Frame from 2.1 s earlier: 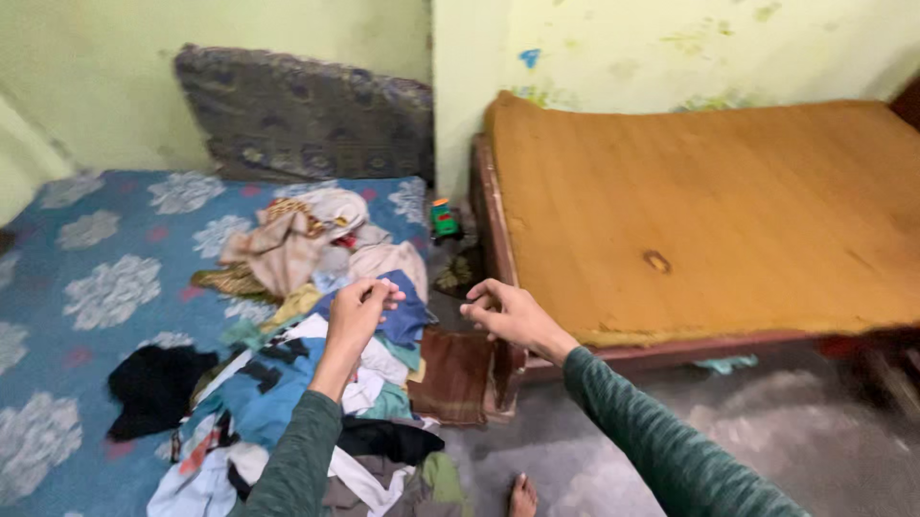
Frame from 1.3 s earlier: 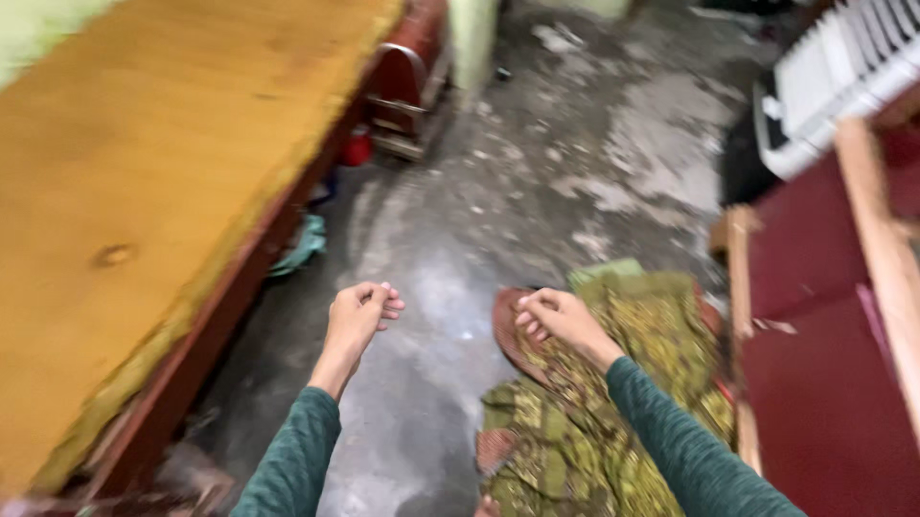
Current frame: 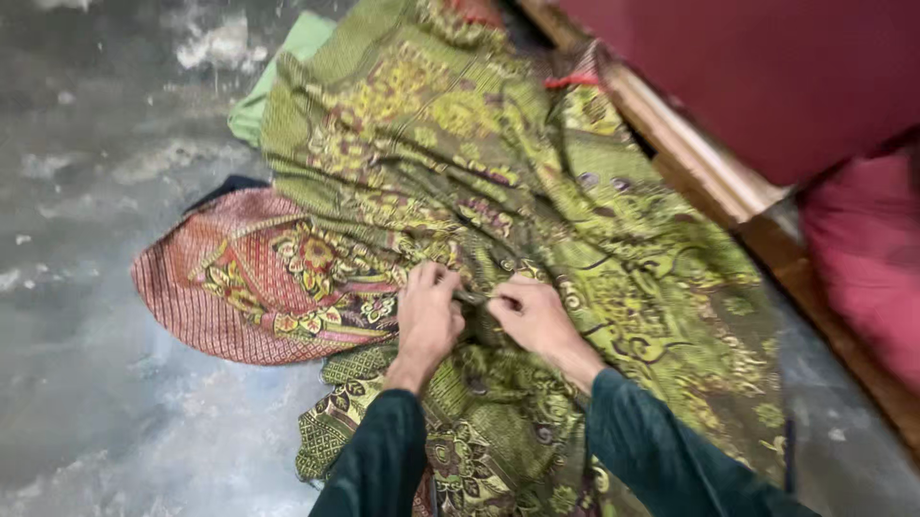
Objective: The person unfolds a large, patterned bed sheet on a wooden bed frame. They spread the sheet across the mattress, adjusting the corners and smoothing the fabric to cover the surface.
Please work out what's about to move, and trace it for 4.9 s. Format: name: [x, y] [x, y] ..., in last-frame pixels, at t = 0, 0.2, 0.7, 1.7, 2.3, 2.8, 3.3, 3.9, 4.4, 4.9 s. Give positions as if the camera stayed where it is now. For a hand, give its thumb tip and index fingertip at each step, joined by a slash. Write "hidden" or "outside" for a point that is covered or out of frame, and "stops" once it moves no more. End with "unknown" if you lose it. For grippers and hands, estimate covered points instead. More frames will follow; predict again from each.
green and red patterned bed sheet: [496, 251] [505, 253] hidden hidden hidden hidden hidden outside outside outside
left hand: [449, 312]/[458, 288] [447, 285]/[446, 263] [556, 266]/[570, 197] unknown
right hand: [493, 302]/[494, 300] [499, 287]/[496, 275] [544, 372]/[534, 324] outside unknown

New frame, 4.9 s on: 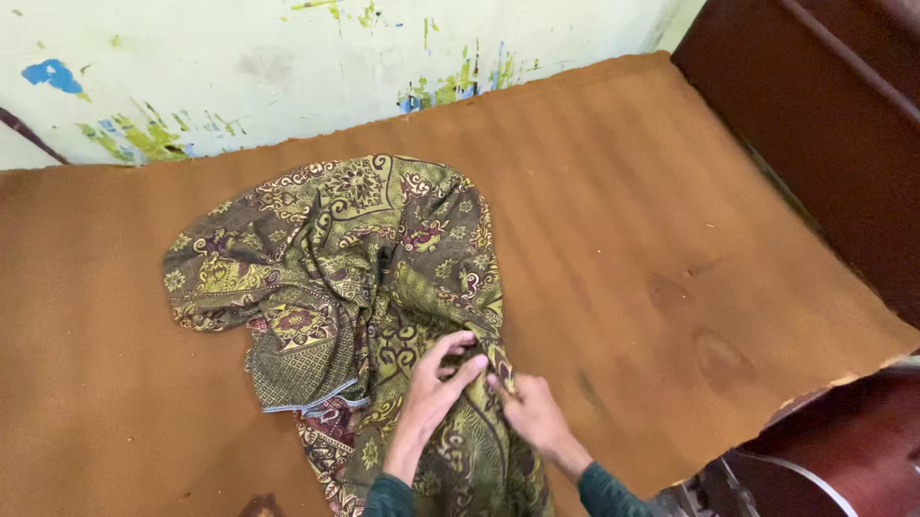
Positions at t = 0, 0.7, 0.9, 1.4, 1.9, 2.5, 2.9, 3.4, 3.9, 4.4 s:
green and red patterned bed sheet: [381, 316] [373, 353] [387, 381] [411, 373] [535, 303] [514, 321] [509, 336] [505, 351] [560, 358] [637, 305]
left hand: [478, 366]/[468, 344] [412, 191]/[438, 229] [467, 283]/[437, 195] [451, 311]/[456, 303] [602, 241]/[598, 248] [553, 338]/[554, 342] [470, 439]/[425, 420] [466, 502]/[453, 504] [480, 434]/[433, 352] [513, 260]/[504, 246]
right hand: [492, 380]/[505, 398] [447, 392]/[469, 343] [522, 316]/[532, 311] [589, 274]/[624, 289] [888, 209]/[897, 182] [687, 378]/[692, 381] [592, 437]/[599, 440] [549, 499]/[554, 491] [508, 377]/[496, 378] [702, 169]/[673, 127]

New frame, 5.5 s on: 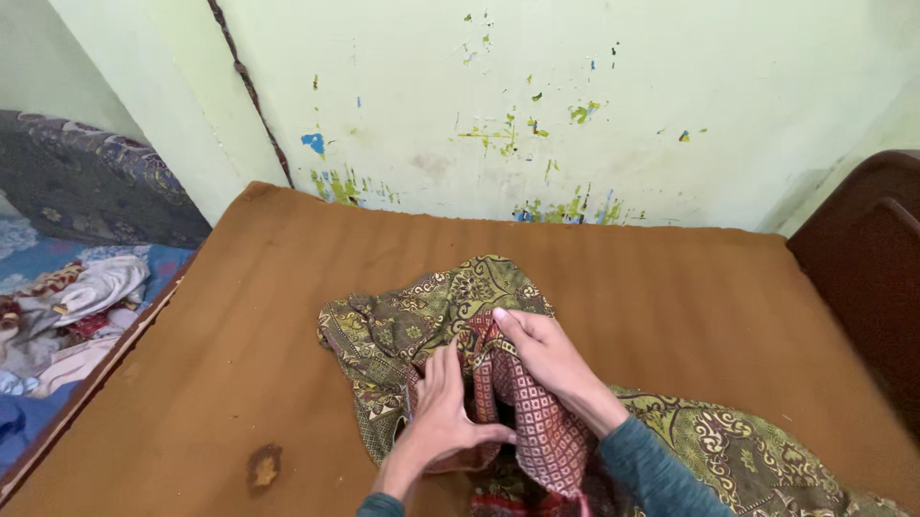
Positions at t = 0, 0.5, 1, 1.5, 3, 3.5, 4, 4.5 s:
green and red patterned bed sheet: [503, 395] [478, 376] [507, 372] [496, 390] [533, 416] [558, 453] [515, 502] [474, 488]
left hand: [506, 427]/[454, 335] [372, 326]/[383, 303] [382, 344]/[394, 312] [466, 290]/[481, 268] [364, 303]/[366, 290] [348, 297]/[344, 276] [276, 329]/[298, 293] [268, 313]/[284, 272]
right hand: [500, 314]/[484, 333] [443, 334]/[467, 299] [542, 273]/[521, 281] [506, 316]/[509, 286] [585, 384]/[583, 361] [601, 354]/[610, 348] [584, 505]/[565, 514] outside

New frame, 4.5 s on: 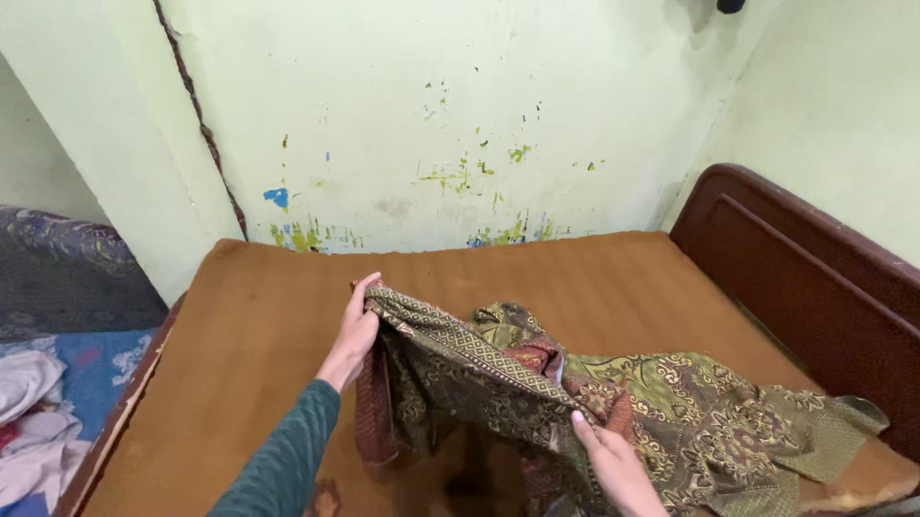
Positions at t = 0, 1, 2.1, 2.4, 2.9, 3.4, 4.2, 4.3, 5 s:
green and red patterned bed sheet: [553, 402] [425, 392] [521, 405] [518, 381] [503, 385] [528, 393] [627, 382] [629, 380] [743, 383]
left hand: [377, 307]/[380, 275] [257, 352]/[267, 363] [531, 453]/[541, 430] [533, 389]/[538, 382] [541, 341]/[538, 336] [570, 347]/[592, 308] [752, 354]/[748, 319] [744, 350]/[738, 336] [831, 345]/[811, 313]
right hand: [578, 420]/[566, 439] [327, 439]/[334, 448] [574, 486]/[578, 488] [583, 421]/[592, 420] [548, 412]/[546, 410] [635, 342]/[631, 358] [740, 330]/[735, 325] [745, 346]/[742, 336] [842, 288]/[827, 292]

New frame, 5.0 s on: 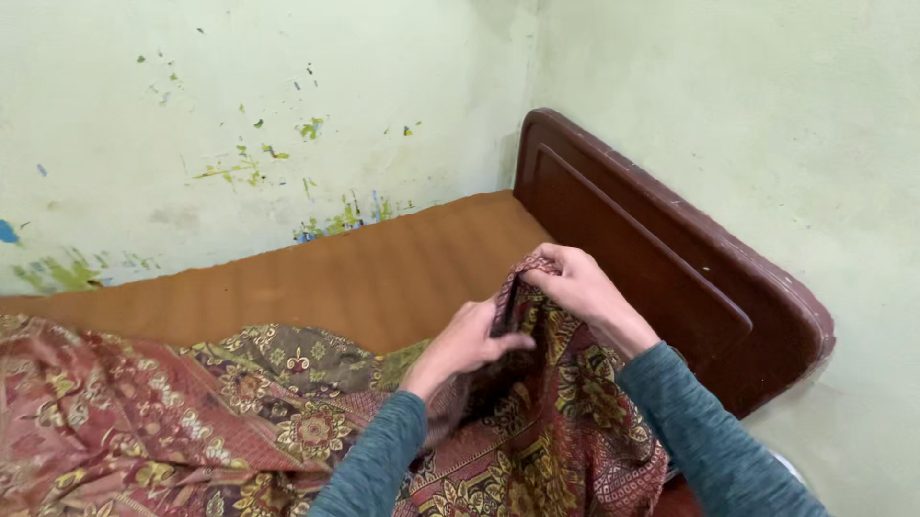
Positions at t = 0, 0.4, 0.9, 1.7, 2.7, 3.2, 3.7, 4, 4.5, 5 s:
green and red patterned bed sheet: [381, 424] [438, 356] [450, 325] [484, 287] [446, 197] [374, 279] [395, 306] [425, 288] [455, 269] [560, 288]
left hand: [523, 336]/[514, 299] [466, 248]/[479, 234] [462, 265]/[458, 223] [462, 245]/[457, 222] [528, 174]/[516, 162] [492, 267]/[486, 262] [531, 367]/[525, 342] [551, 322]/[553, 319] [559, 201]/[556, 197] [609, 179]/[607, 179]
right hand: [524, 271]/[522, 275] [552, 324]/[542, 324] [570, 254]/[566, 215] [618, 240]/[595, 215] [553, 133]/[579, 102] [567, 309]/[577, 325] [563, 410]/[563, 410] [594, 337]/[595, 335] [640, 303]/[628, 321] [810, 304]/[787, 333]

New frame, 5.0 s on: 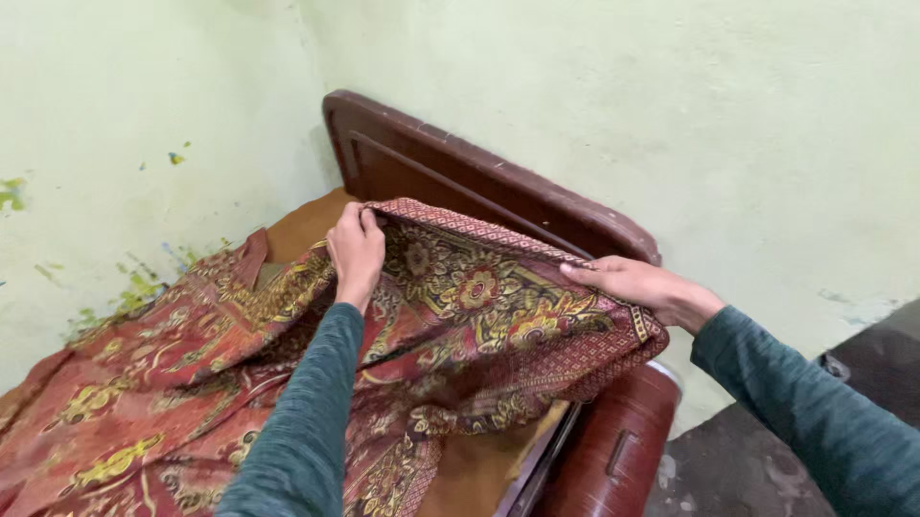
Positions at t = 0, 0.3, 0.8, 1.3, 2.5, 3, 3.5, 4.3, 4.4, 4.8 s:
green and red patterned bed sheet: [323, 366] [433, 310] [399, 304] [345, 321] [247, 474] [191, 484] outside outside outside outside
left hand: [366, 208]/[367, 207] [433, 184]/[431, 184] [434, 225]/[432, 211] [464, 260]/[441, 241] outside outside outside outside outside outside
right hand: [572, 274]/[569, 301] [636, 247]/[633, 266] [588, 263]/[584, 267] [520, 318]/[554, 280] outside/[371, 515] [347, 514]/[346, 477] outside outside outside outside

